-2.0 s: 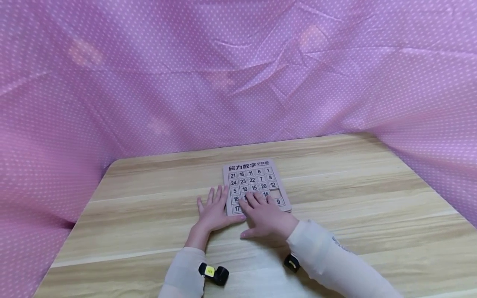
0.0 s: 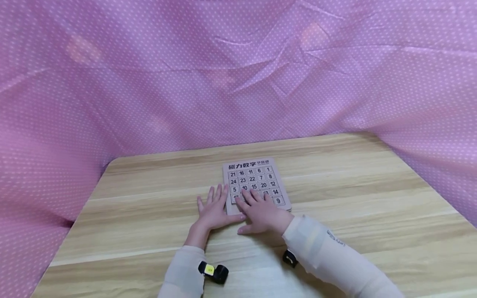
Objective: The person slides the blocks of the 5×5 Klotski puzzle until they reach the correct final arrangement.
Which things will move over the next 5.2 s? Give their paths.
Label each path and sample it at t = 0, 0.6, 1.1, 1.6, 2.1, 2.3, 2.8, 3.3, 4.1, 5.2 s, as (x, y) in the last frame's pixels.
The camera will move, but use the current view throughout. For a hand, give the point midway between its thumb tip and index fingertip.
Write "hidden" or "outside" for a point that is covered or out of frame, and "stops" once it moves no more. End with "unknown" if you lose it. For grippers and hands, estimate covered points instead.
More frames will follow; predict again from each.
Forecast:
number 13 tile: (265, 193) (265, 193) (265, 193) (265, 193) (265, 193) (265, 193) (265, 193) (265, 193) hidden (276, 194)
number 9 tile: (278, 200) (278, 201) (274, 201) (271, 202) (267, 202) (267, 202) (267, 202) hidden hidden hidden
number 2 tile: hidden (268, 203) (263, 203) (257, 204) (257, 204) (257, 204) (257, 204) hidden hidden hidden
number 3 tile: hidden (258, 205) (252, 205) (247, 206) (247, 206) (247, 206) (247, 206) (247, 206) (247, 206) hidden
number 4 tile: hidden (247, 206) (242, 207) (237, 207) (237, 207) (237, 207) (237, 207) (237, 207) (237, 207) (237, 202)
right hand: (234, 214) (270, 217) unknown

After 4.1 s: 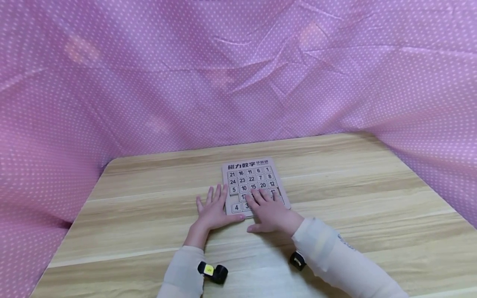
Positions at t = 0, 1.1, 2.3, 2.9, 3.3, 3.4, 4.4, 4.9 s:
number 14 tile: (279, 201) (279, 201) hidden hidden hidden hidden (267, 202) (267, 202)
number 3 tile: (247, 206) hidden (246, 205) (236, 207) stops
number 4 tile: (236, 208) (237, 202) (235, 198) stops

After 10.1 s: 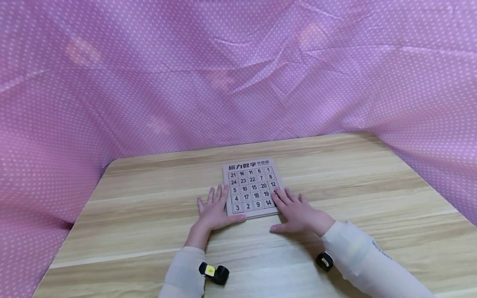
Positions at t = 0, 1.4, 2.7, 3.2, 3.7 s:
number 14 tile: (268, 202) hidden (280, 202) (280, 202) hidden
number 3 tile: (238, 208) hidden hidden hidden (250, 207)
number 4 tile: (236, 199) (236, 199) (238, 206) stops
number 5 tile: (235, 190) (235, 190) (237, 197) stops

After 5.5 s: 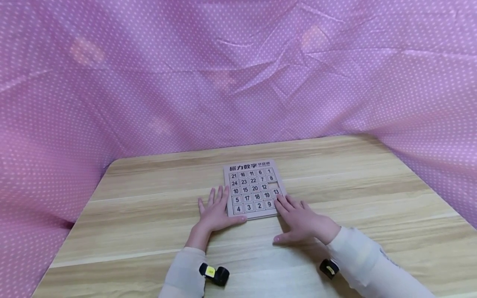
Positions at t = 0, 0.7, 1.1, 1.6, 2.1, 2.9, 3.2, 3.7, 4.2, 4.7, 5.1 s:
number 4 tile: (238, 209) (238, 209) (238, 209) hidden hidden hidden hidden hidden hidden (248, 207) (248, 207)
right hand: (270, 220) (267, 209) (242, 220) unknown

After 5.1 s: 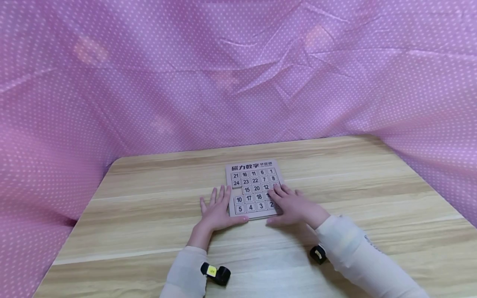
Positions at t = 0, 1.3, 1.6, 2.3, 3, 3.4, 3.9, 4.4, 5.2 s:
number 2 tile: (271, 204) (271, 204) (271, 204) (271, 204) hidden hidden (281, 202) stops
number 5 tile: (240, 209) (240, 209) (240, 209) (240, 209) (240, 209) (244, 208) (248, 207) (250, 208) hidden
right hand: (263, 205) (272, 219) (272, 219) (270, 208) (243, 219) unknown

